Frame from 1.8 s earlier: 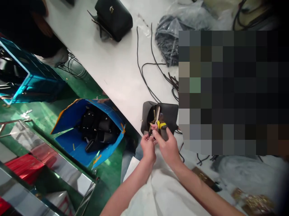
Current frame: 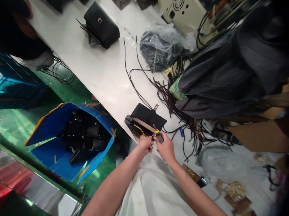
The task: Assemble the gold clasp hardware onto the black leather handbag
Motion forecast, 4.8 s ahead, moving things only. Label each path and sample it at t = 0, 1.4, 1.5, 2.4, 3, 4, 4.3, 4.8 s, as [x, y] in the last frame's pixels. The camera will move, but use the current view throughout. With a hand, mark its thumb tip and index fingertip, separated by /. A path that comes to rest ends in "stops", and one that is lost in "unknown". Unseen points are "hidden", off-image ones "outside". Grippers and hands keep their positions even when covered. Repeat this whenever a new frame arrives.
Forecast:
yellow and gray handled pliers: [158, 133] [164, 135] [165, 134] [163, 131] [164, 129] [169, 127] stops
left hand: [152, 137]/[152, 140] [157, 134]/[155, 134] [158, 134]/[157, 134] [161, 133]/[160, 134] [163, 132]/[161, 133] [160, 126]/[159, 128] [159, 127]/[158, 128] [159, 124]/[158, 129]
right hand: [156, 137]/[156, 133] [175, 138]/[170, 135] [176, 136]/[172, 133] [170, 131]/[171, 126] [170, 129]/[170, 126] [178, 129]/[177, 129] [177, 134]/[178, 132] [173, 133]/[177, 133]

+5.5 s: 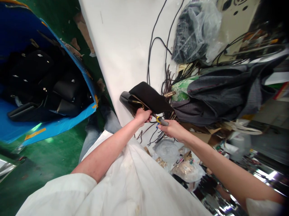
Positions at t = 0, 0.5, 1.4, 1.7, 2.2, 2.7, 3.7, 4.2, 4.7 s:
black leather handbag with gold clasp: [144, 101] [144, 102] [140, 98] [140, 95] [140, 95] [140, 95] [140, 94] [142, 100] [142, 101]
yellow and gray handled pliers: [160, 121] [159, 121] [159, 119] [157, 119] [157, 119] [155, 119] [154, 120] [156, 124] [168, 120]
left hand: [152, 112]/[152, 114] [151, 111]/[149, 114] [149, 110]/[148, 113] [148, 110]/[147, 114] [148, 108]/[148, 113] [148, 108]/[148, 113] [148, 110]/[146, 114] [152, 114]/[148, 119] [146, 118]/[144, 123]
right hand: [157, 126]/[163, 128] [156, 127]/[162, 129] [156, 126]/[163, 127] [153, 127]/[158, 127] [154, 125]/[158, 126] [153, 125]/[154, 126] [154, 126]/[152, 128] [156, 133]/[153, 133] [163, 124]/[160, 122]

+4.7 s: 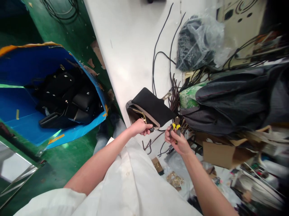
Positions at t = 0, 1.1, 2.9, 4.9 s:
black leather handbag with gold clasp: [148, 109] [146, 112] [129, 137] hidden
yellow and gray handled pliers: [176, 128] hidden hidden [172, 78]
left hand: [153, 126]/[151, 131] [138, 131]/[138, 131] [128, 125]/[125, 128] unknown
right hand: [172, 132]/[168, 130] [148, 130]/[146, 122] [137, 82]/[135, 83] [154, 85]/[152, 87]

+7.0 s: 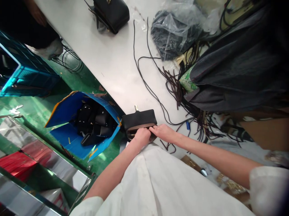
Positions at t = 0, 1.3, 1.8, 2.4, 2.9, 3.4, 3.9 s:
black leather handbag with gold clasp: [140, 124] [138, 126] [139, 127] [138, 126] [144, 127] [143, 130] [146, 132]
left hand: [151, 136]/[149, 134] [153, 121]/[152, 116] [153, 123]/[152, 120] [151, 120]/[151, 118] [145, 115]/[145, 112] [147, 116]/[148, 112] [148, 117]/[151, 113]
right hand: [156, 130]/[153, 131] [153, 120]/[151, 115] [152, 121]/[152, 119] [155, 120]/[151, 122] [152, 120]/[150, 118] [152, 117]/[151, 116] [154, 116]/[153, 115]

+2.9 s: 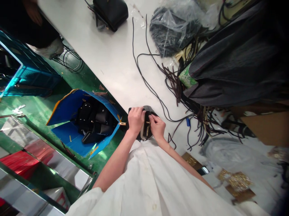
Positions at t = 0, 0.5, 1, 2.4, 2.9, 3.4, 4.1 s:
black leather handbag with gold clasp: [144, 123] [143, 125] [146, 127] hidden hidden hidden [180, 167]

